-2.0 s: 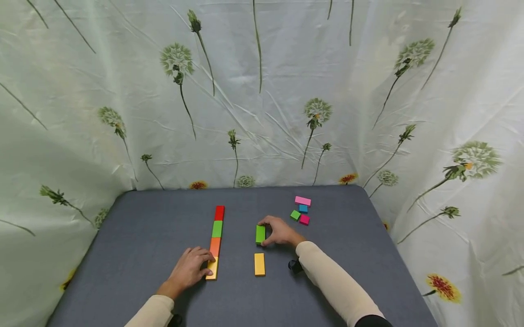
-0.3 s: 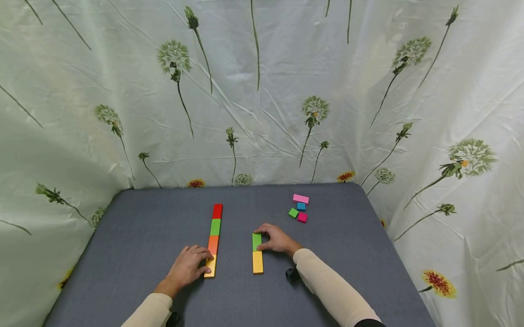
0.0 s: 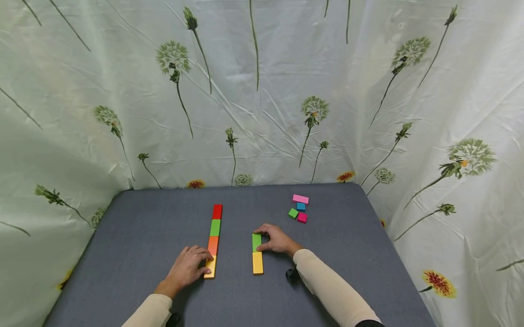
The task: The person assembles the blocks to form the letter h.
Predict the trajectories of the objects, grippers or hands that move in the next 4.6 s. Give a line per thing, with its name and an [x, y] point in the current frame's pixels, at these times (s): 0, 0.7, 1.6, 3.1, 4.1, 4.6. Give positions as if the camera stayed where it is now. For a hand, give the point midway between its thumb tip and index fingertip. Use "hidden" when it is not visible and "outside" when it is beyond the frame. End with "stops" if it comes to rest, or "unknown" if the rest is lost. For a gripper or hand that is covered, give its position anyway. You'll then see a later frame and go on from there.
long light pink block: [300, 199] [300, 199] [299, 197] [276, 207] [242, 221] [230, 229]
right hand: [252, 243] [286, 202] [295, 199] [272, 209] [236, 224] [226, 232]

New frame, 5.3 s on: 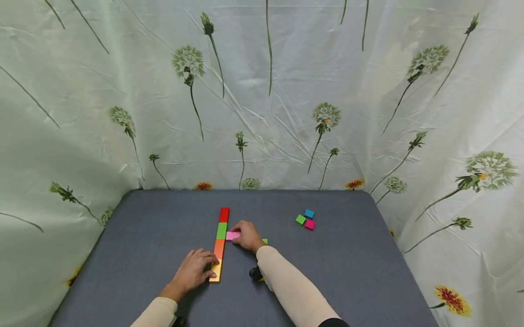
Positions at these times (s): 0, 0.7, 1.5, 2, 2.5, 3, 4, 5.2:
small green square block: [300, 219] [300, 219] [300, 219] [301, 219] [301, 220] [299, 223] [270, 225] [250, 234]
right hand: [228, 239] [228, 238] [246, 226] [284, 218] [296, 224] [298, 226] [267, 228] [247, 238]

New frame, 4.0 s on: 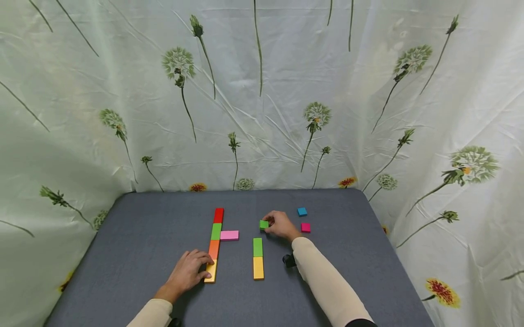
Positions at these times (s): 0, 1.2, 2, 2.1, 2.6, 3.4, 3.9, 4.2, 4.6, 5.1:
small green square block: [264, 224] [244, 234] stops
small magenta square block: [306, 227] [306, 227] [306, 227] [306, 227] [306, 227] [305, 227] [305, 228] [305, 227] [301, 227] [285, 229]
right hand: [262, 228] [241, 238] [239, 238] [239, 238] [256, 227] [299, 228] [301, 229] [302, 229] [299, 229] [282, 230]

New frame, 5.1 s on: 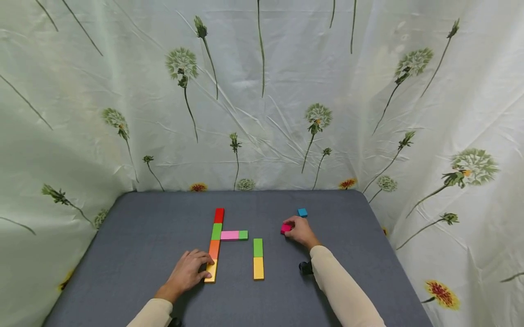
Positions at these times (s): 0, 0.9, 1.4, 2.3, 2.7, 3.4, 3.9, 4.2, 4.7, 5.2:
small magenta square block: [286, 229] [259, 227] [253, 232] stops
small blue square block: [302, 213] [302, 213] [302, 213] [302, 213] [302, 213] [302, 213] [302, 212] [302, 212] [286, 219] [274, 227]
right hand: [283, 230] [255, 230] [249, 235] [247, 237] [247, 237] [269, 221] [297, 213] [298, 214] [281, 221] [269, 230]

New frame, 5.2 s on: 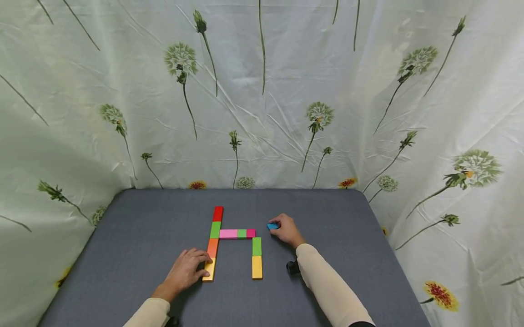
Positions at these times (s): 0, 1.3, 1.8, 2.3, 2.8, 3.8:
small blue square block: [273, 226] [261, 231] stops
right hand: [268, 229] [256, 233] [255, 233] [256, 231] [249, 261] [253, 266]

